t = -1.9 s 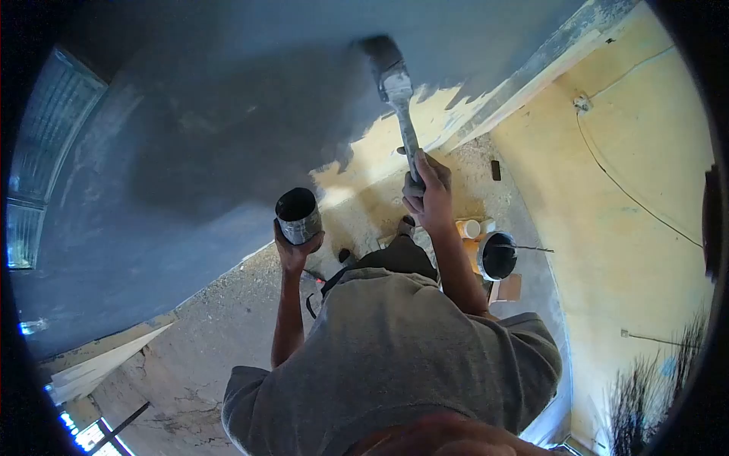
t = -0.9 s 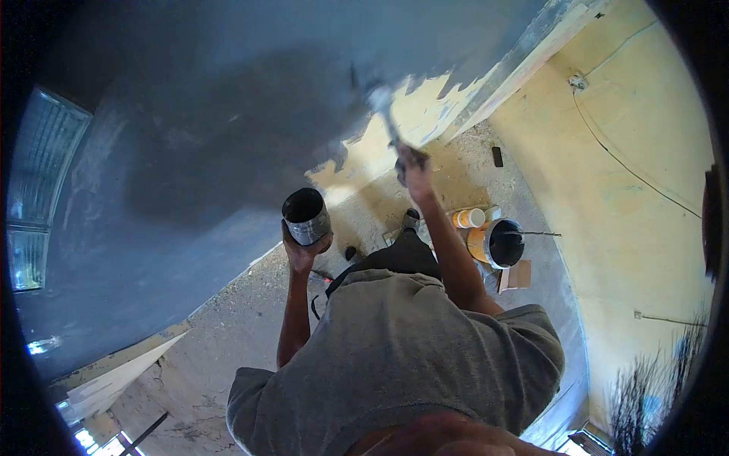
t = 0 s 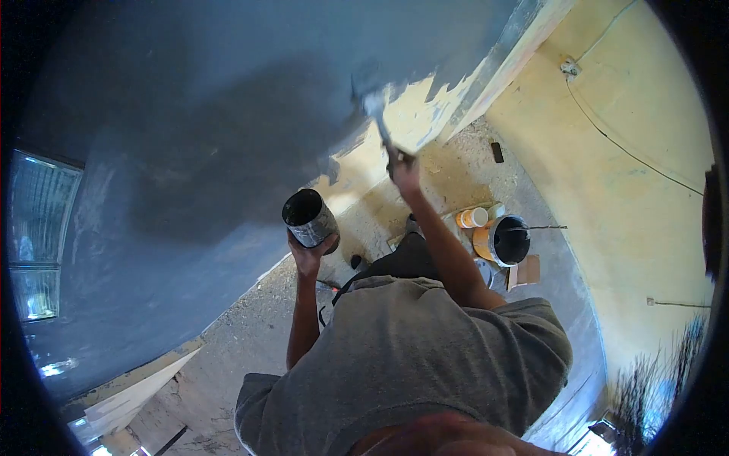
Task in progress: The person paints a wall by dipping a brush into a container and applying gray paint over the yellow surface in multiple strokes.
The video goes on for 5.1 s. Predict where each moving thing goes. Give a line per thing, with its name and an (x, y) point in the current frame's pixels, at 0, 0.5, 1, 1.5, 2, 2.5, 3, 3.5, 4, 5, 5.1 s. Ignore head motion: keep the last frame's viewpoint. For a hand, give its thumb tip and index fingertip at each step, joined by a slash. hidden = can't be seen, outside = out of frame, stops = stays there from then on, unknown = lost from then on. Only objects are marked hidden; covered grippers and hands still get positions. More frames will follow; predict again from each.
paint-stained can: (310, 220) (325, 213) (343, 191) (340, 196) (326, 210) (311, 206) (315, 195) (317, 196) (325, 206) (312, 213) (309, 215)
long-handled paintbrush: (380, 124) (407, 97) (410, 156) (427, 77) (409, 152) (376, 143) (400, 123) (414, 114) (400, 133) (393, 184) (387, 166)
left hand: (334, 236)/(304, 213) (346, 227)/(319, 207) (364, 208)/(335, 187) (362, 216)/(335, 191) (347, 228)/(320, 203) (330, 220)/(304, 202) (335, 209)/(308, 194) (337, 213)/(311, 196) (346, 225)/(322, 204) (335, 228)/(308, 209) (328, 231)/(304, 213)
right hand: (387, 146)/(383, 150) (420, 130)/(413, 130) (417, 167)/(417, 176) (439, 115)/(429, 120) (414, 164)/(415, 174) (396, 170)/(398, 167) (414, 144)/(405, 148) (424, 133)/(422, 139) (407, 151)/(408, 157) (398, 192)/(401, 202) (392, 181)/(396, 189)

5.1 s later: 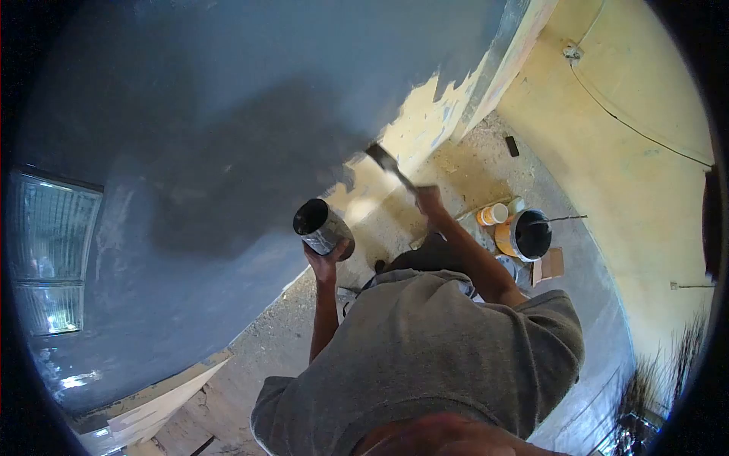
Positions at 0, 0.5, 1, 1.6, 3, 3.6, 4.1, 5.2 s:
paint-stained can: (322, 228) (321, 229) (322, 233) (352, 212) (403, 178) (353, 322) (329, 359) (395, 361)
long-handled paintbrush: (398, 173) (395, 159) (429, 106) (412, 142) (455, 156) (422, 134) (386, 244) (412, 371)
left hand: (342, 243)/(317, 227) (343, 243)/(317, 227) (343, 248)/(316, 231) (377, 232)/(347, 207) (431, 193)/(391, 177) (381, 330)/(349, 316) (352, 359)/(309, 359) (405, 371)/(372, 359)
right hand: (403, 188)/(408, 195) (403, 176)/(404, 181) (443, 137)/(433, 139) (425, 165)/(434, 170) (465, 166)/(467, 173) (432, 149)/(432, 157) (423, 263)/(423, 259) (431, 370)/(424, 361)

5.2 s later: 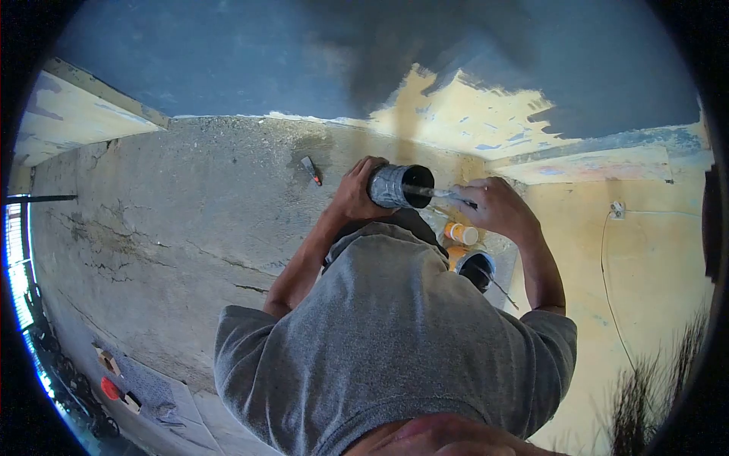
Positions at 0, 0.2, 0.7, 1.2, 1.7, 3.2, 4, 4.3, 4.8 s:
paint-stained can: (401, 187) (404, 193) (408, 194) (389, 186) (391, 181) (389, 182) (451, 157) (465, 145) (456, 121)
long-handled paintbrush: (435, 193) (439, 191) (443, 193) (434, 173) (420, 155) (424, 152) (510, 178) (524, 175) (519, 144)
left hand: (393, 209)/(387, 163) (397, 214)/(391, 169) (400, 215)/(395, 169) (392, 213)/(371, 168) (406, 207)/(367, 173) (401, 207)/(363, 171) (446, 184)/(443, 137) (459, 171)/(455, 126) (460, 147)/(446, 104)
right hand: (459, 203)/(458, 190) (462, 207)/(460, 196) (464, 207)/(465, 194) (449, 171)/(450, 162) (432, 132)/(432, 140) (427, 128)/(437, 142) (552, 189)/(546, 199) (568, 193)/(562, 199) (561, 166)/(554, 168)

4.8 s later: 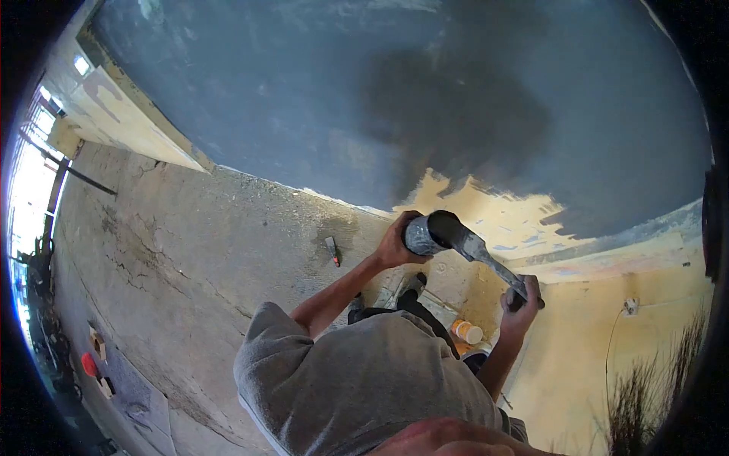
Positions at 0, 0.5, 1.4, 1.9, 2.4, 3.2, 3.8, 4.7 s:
paint-stained can: (429, 234) (420, 239) (415, 228) (382, 223) (350, 224) (355, 244) (352, 242) (345, 243)
long-handled paintbrush: (486, 259) (467, 272) (473, 270) (493, 248) (446, 252) (461, 227) (462, 218) (425, 228)
left hand: (429, 259)/(422, 216) (421, 264)/(418, 225) (421, 251)/(414, 219) (387, 246)/(380, 216) (353, 248)/(354, 221) (361, 266)/(351, 237) (360, 263)/(347, 234) (353, 264)/(342, 237)
right hand: (530, 280)/(521, 283) (505, 307)/(493, 295) (482, 301)/(479, 289) (493, 285)/(493, 269) (447, 270)/(448, 261) (459, 253)/(461, 242) (461, 246)/(462, 233) (423, 238)/(424, 232)

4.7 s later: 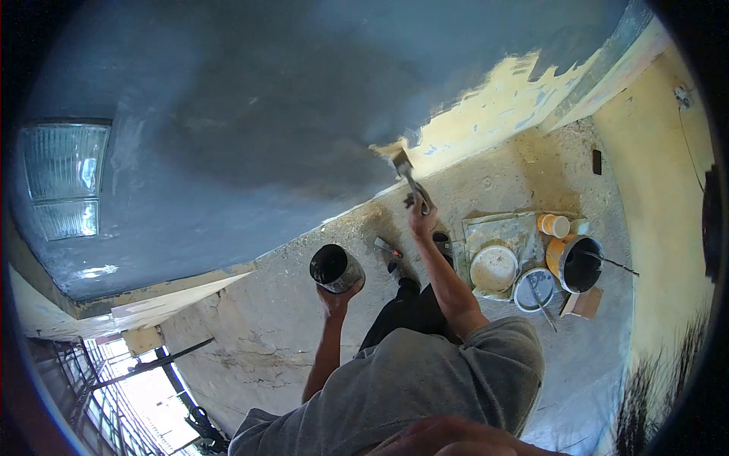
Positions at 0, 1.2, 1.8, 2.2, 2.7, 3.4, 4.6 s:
paint-stained can: (336, 269) (296, 292) (293, 295) (295, 293) (290, 293) (288, 292) (281, 308)
long-handled paintbrush: (411, 181) (390, 201) (367, 181) (400, 196) (370, 175) (309, 191) (296, 195)
left hand: (359, 283)/(332, 264) (311, 306)/(296, 289) (308, 309)/(294, 291) (309, 307)/(296, 288) (305, 306)/(291, 288) (303, 305)/(289, 287) (295, 321)/(284, 305)
right hand: (418, 192)/(414, 185) (405, 206)/(398, 199) (384, 205)/(380, 189) (409, 200)/(408, 194) (387, 211)/(383, 194) (328, 221)/(326, 204) (317, 235)/(312, 215)

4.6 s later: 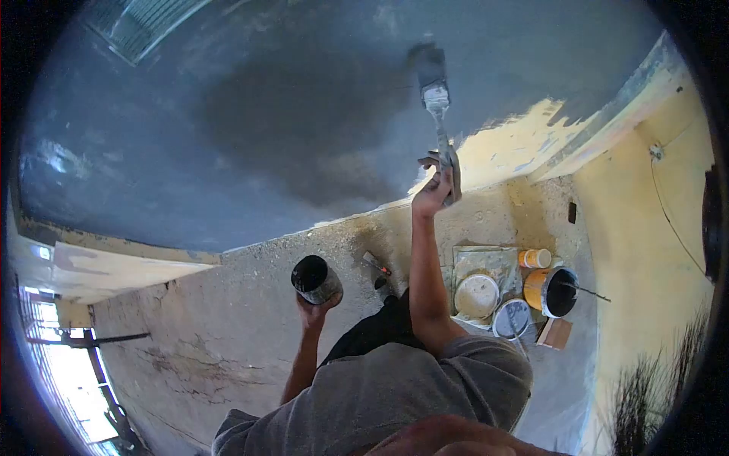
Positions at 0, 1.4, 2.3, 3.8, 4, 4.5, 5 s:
paint-stained can: (316, 280) (263, 427) (251, 409) (315, 412) (319, 411) (325, 414) (330, 407)
long-handled paintbrush: (440, 124) (288, 443) (228, 446) outside outside (330, 449) (340, 440)
left hand: (336, 297)/(318, 277) (281, 435)/(246, 424) (265, 422)/(240, 403) (330, 412)/(286, 406) (335, 413)/(292, 406) (344, 421)/(297, 408) (348, 415)/(304, 402)
right hand: (450, 167)/(442, 150) outside/(318, 455) (217, 442)/(229, 445) outside outside (323, 448)/(338, 446) (333, 439)/(349, 436)

